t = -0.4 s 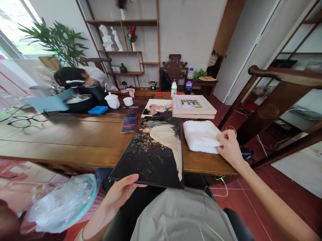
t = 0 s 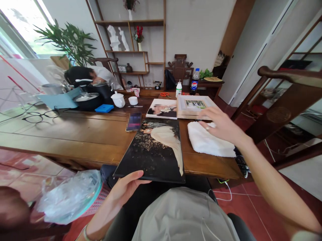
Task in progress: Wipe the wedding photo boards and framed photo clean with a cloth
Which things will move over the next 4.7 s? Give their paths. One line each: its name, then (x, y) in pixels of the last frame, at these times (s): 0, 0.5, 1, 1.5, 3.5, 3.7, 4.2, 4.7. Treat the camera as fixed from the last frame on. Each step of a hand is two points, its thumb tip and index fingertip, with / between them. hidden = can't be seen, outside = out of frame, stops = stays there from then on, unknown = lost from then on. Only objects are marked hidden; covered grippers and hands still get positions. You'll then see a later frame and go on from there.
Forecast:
black wedding photo board with white back: (156, 147) (154, 144) (153, 132) (154, 117) (162, 116) (163, 116) hidden hidden
light wedding portrait board: (163, 108) (161, 107) (158, 102) (155, 97) (162, 105) stops
left hand: (144, 173)/(142, 171) (143, 167)/(141, 163) (145, 151)/(142, 147) (150, 126)/(149, 124) (159, 115)/(158, 110) (158, 113)/(158, 111) (159, 111)/(156, 110) (162, 112)/(161, 117)
right hand: (200, 123)/(197, 121) (160, 118)/(154, 110) (163, 106)/(155, 103) (163, 99)/(158, 98) (161, 114)/(156, 110) (162, 114)/(159, 110) (177, 104)/(175, 101) (212, 109)/(217, 109)

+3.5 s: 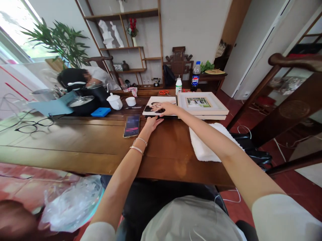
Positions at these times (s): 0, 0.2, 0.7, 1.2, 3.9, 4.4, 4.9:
white cloth: (209, 145) (209, 145) (209, 145) (209, 145) (218, 141) (219, 140) (220, 135)
framed garden wedding photo: (200, 102) (200, 102) (200, 102) (199, 102) hidden (161, 153) (163, 152)
left hand: (159, 116)/(156, 111) (157, 114)/(157, 112) (158, 112)/(155, 111) (161, 114)/(161, 119) unknown
right hand: (160, 116)/(154, 111) (161, 115)/(157, 111) (177, 104)/(175, 100) (217, 106)/(222, 106) (228, 140)/(231, 128) (216, 164)/(205, 158) (216, 148)/(210, 145)

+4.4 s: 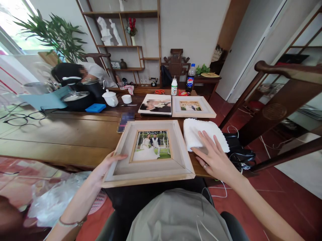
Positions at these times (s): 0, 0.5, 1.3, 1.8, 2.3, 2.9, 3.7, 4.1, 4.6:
white cloth: (204, 135) (206, 131) (206, 132) (206, 141) (207, 138) (207, 135) (200, 128) (201, 132) (201, 133)
framed garden wedding photo: (152, 146) (155, 147) (168, 146) (171, 146) (173, 146) (178, 141) stops
left hand: (126, 161)/(126, 156) (133, 155)/(131, 148) (148, 149)/(145, 145) unknown
right hand: (202, 157)/(192, 151) (203, 143)/(198, 140) (216, 142)/(211, 142) (211, 153)/(206, 157) unknown

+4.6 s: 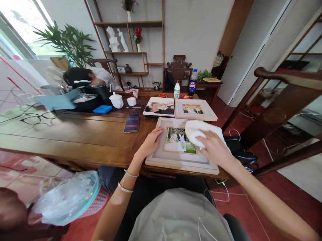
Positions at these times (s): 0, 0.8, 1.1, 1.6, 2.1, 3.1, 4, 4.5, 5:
white cloth: (203, 134) (199, 137) (194, 133) (192, 128) (179, 151) (211, 135) (173, 121) (208, 126) (199, 144)
right hand: (204, 146)/(194, 139) (195, 150)/(182, 143) (192, 146)/(179, 142) (197, 140)/(182, 138) (173, 165)/(163, 163) (213, 147)/(198, 144) (175, 127)/(163, 126) (208, 136)/(194, 134) (200, 159)/(183, 152)

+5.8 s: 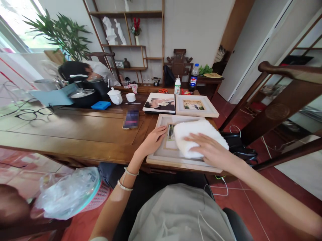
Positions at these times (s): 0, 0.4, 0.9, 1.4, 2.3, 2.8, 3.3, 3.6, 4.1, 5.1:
white cloth: (199, 137) (200, 128) (206, 135) (204, 150) (197, 151) (196, 130) (188, 149) (217, 149) (209, 127) (207, 124)
right hand: (207, 152)/(189, 152) (201, 142)/(186, 138) (207, 149)/(191, 143) (206, 170)/(185, 162) (202, 171)/(182, 166) (190, 141)/(179, 135) (175, 165)/(169, 160) (219, 171)/(200, 165) (211, 139)/(199, 136) (201, 131)/(193, 126)

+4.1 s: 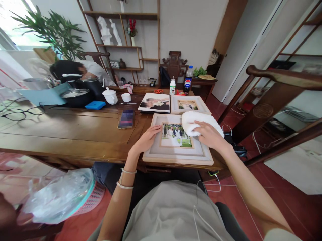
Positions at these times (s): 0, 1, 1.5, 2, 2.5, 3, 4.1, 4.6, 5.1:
white cloth: (201, 125) (199, 122) (170, 119) (194, 120) (195, 139) (194, 117) (188, 129) (182, 138) (191, 144)
right hand: (203, 136)/(191, 134) (194, 129)/(186, 124) (166, 123)/(162, 124) (189, 124)/(181, 122) (196, 157)/(181, 153) (195, 129)/(186, 122) (183, 142)/(172, 136) (174, 155)/(164, 147) (180, 164)/(172, 157)

